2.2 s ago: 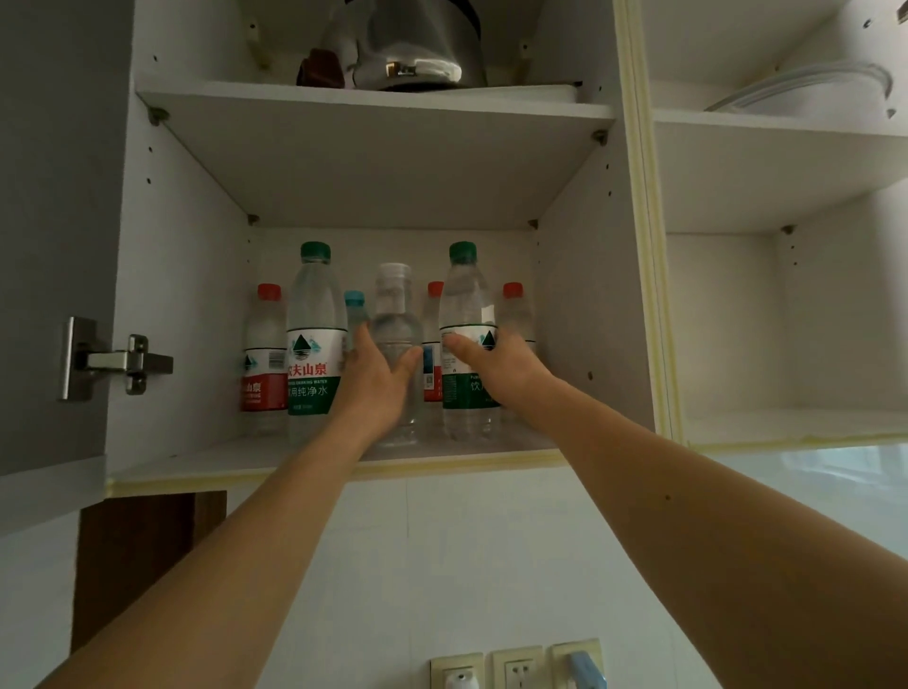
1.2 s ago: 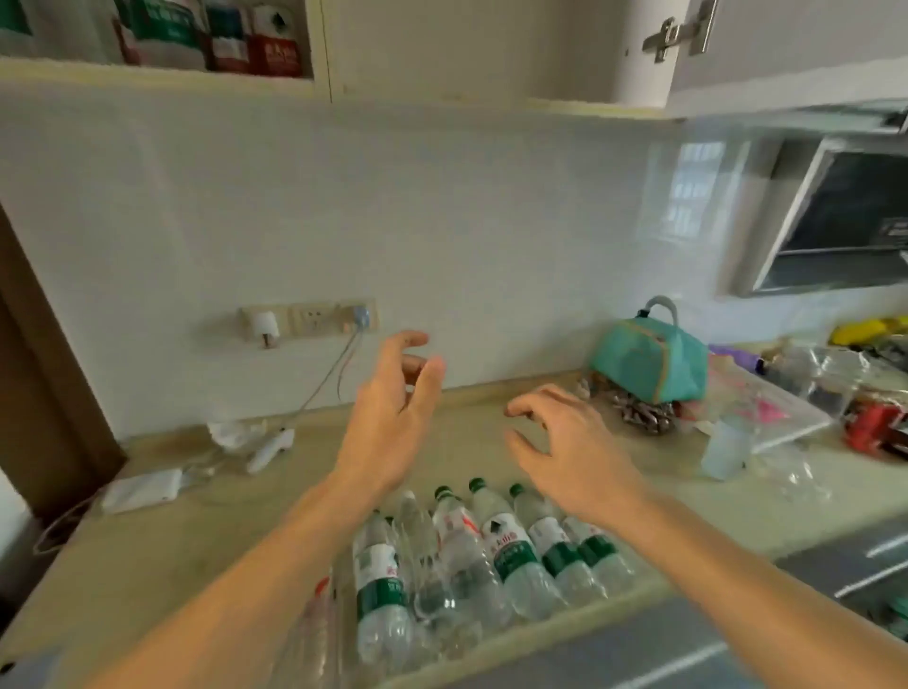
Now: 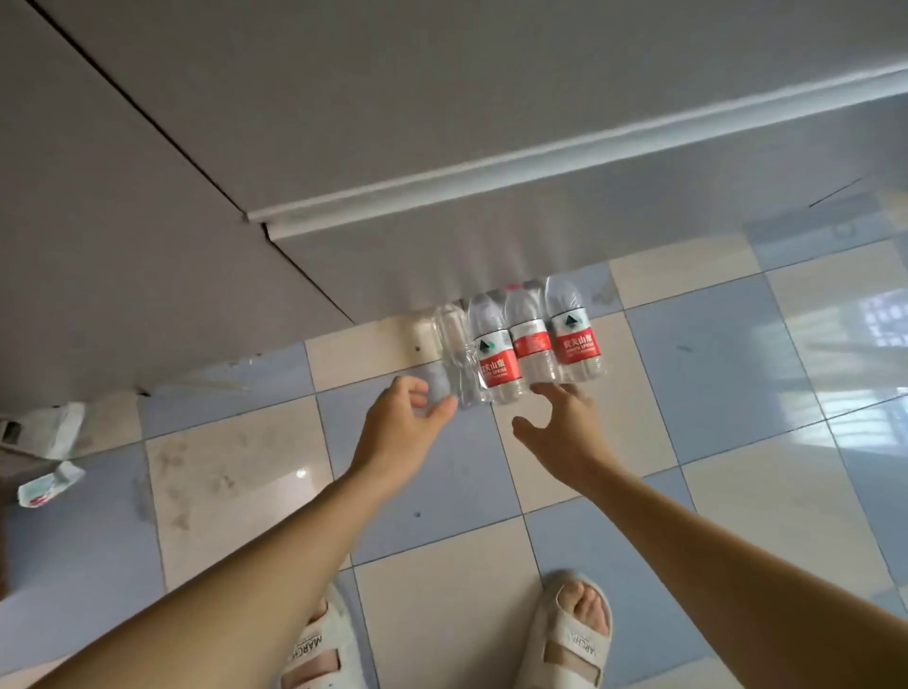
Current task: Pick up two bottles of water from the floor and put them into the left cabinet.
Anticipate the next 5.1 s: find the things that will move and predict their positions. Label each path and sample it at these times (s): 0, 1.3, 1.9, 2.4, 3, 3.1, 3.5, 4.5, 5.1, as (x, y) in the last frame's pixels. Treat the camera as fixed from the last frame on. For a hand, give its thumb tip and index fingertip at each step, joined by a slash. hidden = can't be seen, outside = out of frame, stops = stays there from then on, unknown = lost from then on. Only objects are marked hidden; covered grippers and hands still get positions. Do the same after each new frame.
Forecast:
square clear bottle with white cap: (460, 355) (443, 439) (424, 429) (438, 398) (449, 391) (451, 390) (445, 326) hidden hidden
red-capped water bottle: (494, 348) (478, 392) (502, 383) (504, 394) (500, 397) (507, 399) (578, 345) hidden hidden
left hand: (452, 395)/(428, 389) (459, 429)/(426, 409) (440, 432)/(413, 398) (454, 414)/(434, 381) (467, 414)/(450, 392) (468, 417)/(444, 387) (509, 376)/(460, 324) unknown
right hand: (515, 421)/(531, 385) (471, 398)/(500, 369) (486, 406)/(513, 367) (490, 416)/(511, 375) (479, 429)/(490, 393) (483, 433)/(496, 395) (531, 416)/(551, 335) unknown

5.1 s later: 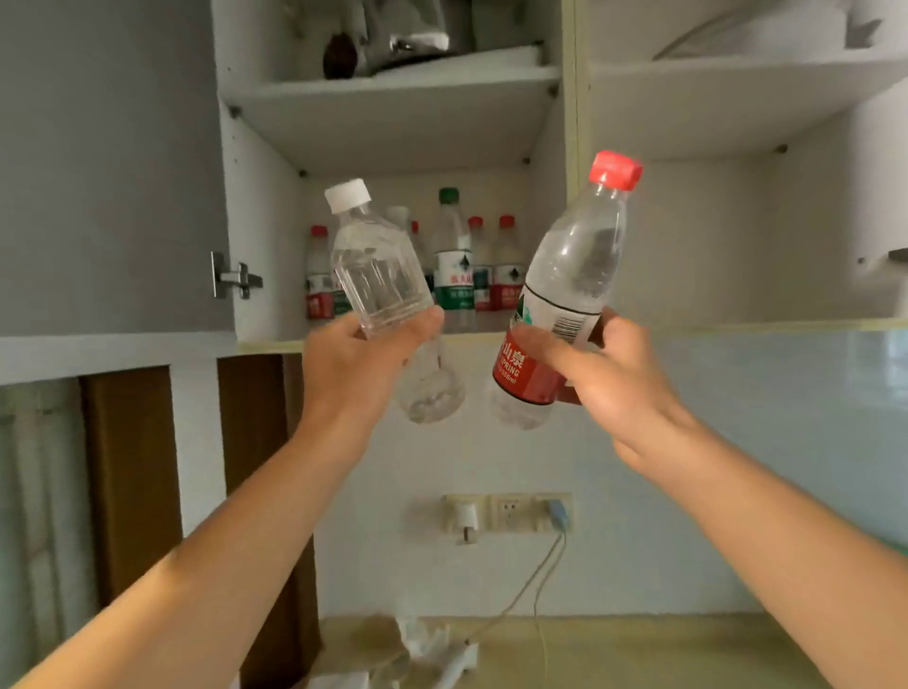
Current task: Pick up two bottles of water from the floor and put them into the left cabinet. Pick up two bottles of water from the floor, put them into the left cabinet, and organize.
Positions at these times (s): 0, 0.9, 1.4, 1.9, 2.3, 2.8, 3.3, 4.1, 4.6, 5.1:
square clear bottle with white cap: (393, 301) (424, 261) (440, 266) stops
red-capped water bottle: (562, 294) (497, 255) stops
left hand: (439, 311)/(418, 315) (448, 269)/(431, 268) (461, 270)/(444, 277) (454, 266)/(430, 251) (604, 361)/(586, 380) outside outside outside outside outside
right hand: (514, 331)/(532, 310) (476, 272)/(498, 261) (481, 288)/(509, 269) (495, 315)/(519, 276) (663, 430)/(677, 467) outside outside outside outside outside

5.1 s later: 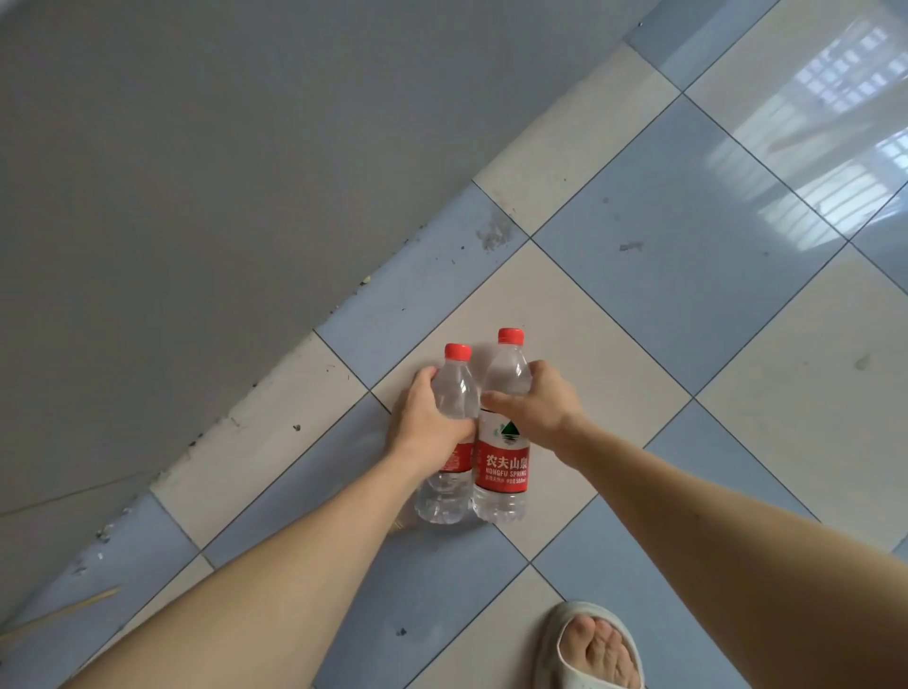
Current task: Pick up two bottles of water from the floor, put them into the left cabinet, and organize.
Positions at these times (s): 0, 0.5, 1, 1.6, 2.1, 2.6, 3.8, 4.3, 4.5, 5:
smaller red-capped water bottle: (450, 433) (446, 375) (444, 408) (437, 422) hidden hidden hidden hidden hidden hidden
red-capped water bottle: (504, 426) (553, 366) (551, 390) (548, 410) hidden hidden hidden hidden hidden hidden
left hand: (480, 419)/(445, 368) (475, 390)/(452, 343) (479, 427)/(433, 375) (478, 456)/(445, 407) unknown
right hand: (483, 396)/(511, 375) (530, 385)/(585, 344) (516, 419)/(580, 365) (504, 454)/(533, 403) unknown

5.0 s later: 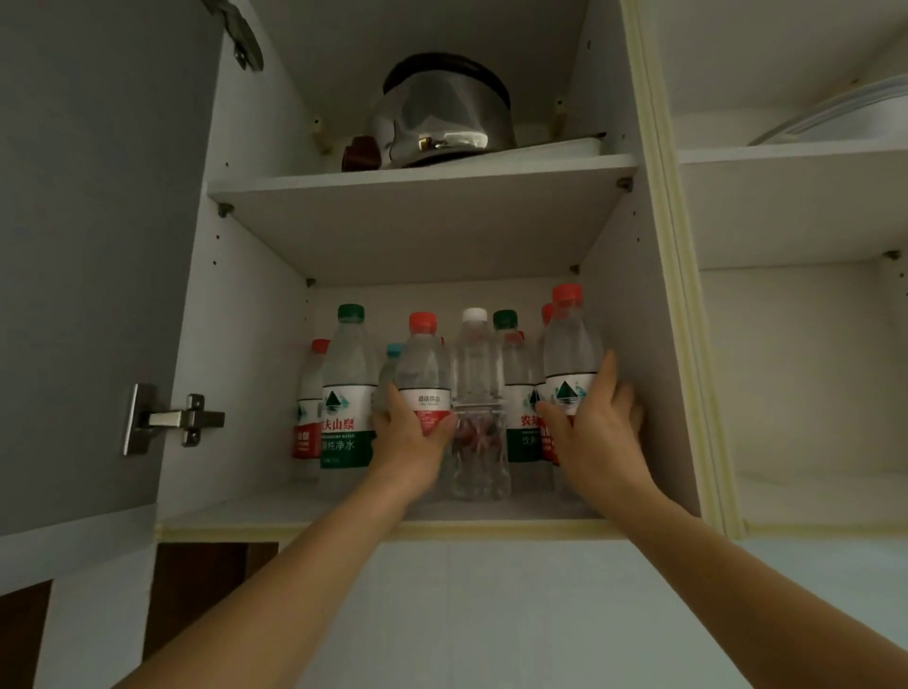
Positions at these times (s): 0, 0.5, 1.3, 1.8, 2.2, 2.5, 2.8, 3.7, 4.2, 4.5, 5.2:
round clear bottle with white cap: hidden hidden (409, 403) (409, 403) (409, 403) (409, 403) (409, 403) (409, 403) (420, 414) (402, 413) (383, 414)
smaller red-capped water bottle: (424, 405) (414, 407) (382, 406) (341, 411) (329, 412) (333, 414) (335, 413) (333, 400) stops
green-capped water bottle: (348, 402) (348, 402) (324, 403) (290, 404) (280, 409) stops
left hand: (452, 412)/(395, 369) (374, 395)/(328, 332) (349, 441)/(333, 388) (307, 457)/(284, 422) (281, 462)/(262, 426) (267, 457)/(265, 429) (294, 463)/(275, 428) (437, 392)/(406, 350) (437, 416)/(423, 366) (426, 419)/(414, 391) (413, 441)/(406, 355)
right hand: (541, 401)/(606, 351) (478, 430)/(492, 344) (360, 466)/(396, 414) (322, 466)/(360, 416) (312, 467)/(346, 422) (313, 467)/(344, 424) (314, 469)/(348, 422) (454, 453)/(492, 379) (460, 462)/(494, 385) (457, 458)/(492, 384) (452, 452)/(485, 385)

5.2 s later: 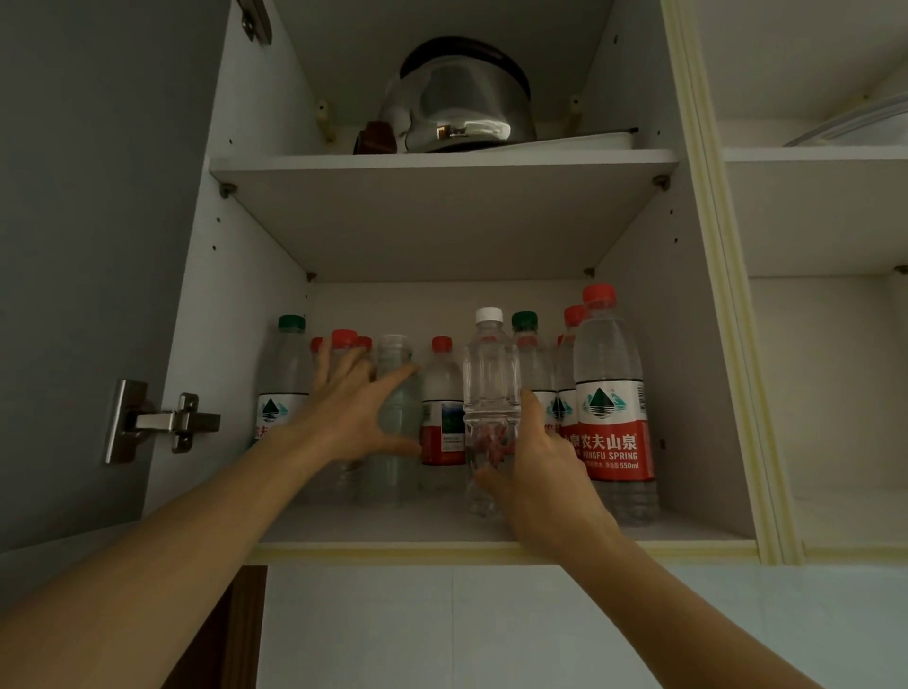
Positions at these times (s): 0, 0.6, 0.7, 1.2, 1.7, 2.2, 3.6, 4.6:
square clear bottle with white cap: (491, 409) (456, 412) (446, 412) (431, 414) (430, 414) (443, 389) stops
red-capped water bottle: (567, 398) (567, 398) (567, 398) (567, 398) (567, 398) (567, 398) (585, 407) (609, 404)
red-capped water bottle: (611, 405) (611, 405) (611, 405) (611, 405) (611, 405) (611, 405) (501, 410) (489, 409)
left hand: (427, 449)/(418, 355) (415, 438)/(406, 359) (406, 438)/(401, 358) (405, 457)/(403, 365) (404, 455)/(400, 367) (413, 389)/(386, 349) (530, 436)/(493, 309) (503, 434)/(489, 338)
right hand: (475, 462)/(510, 390) (450, 468)/(481, 413) (438, 470)/(472, 414) (427, 469)/(457, 411) (431, 464)/(462, 406) (545, 424)/(544, 387) (563, 464)/(584, 367) (579, 475)/(584, 411)

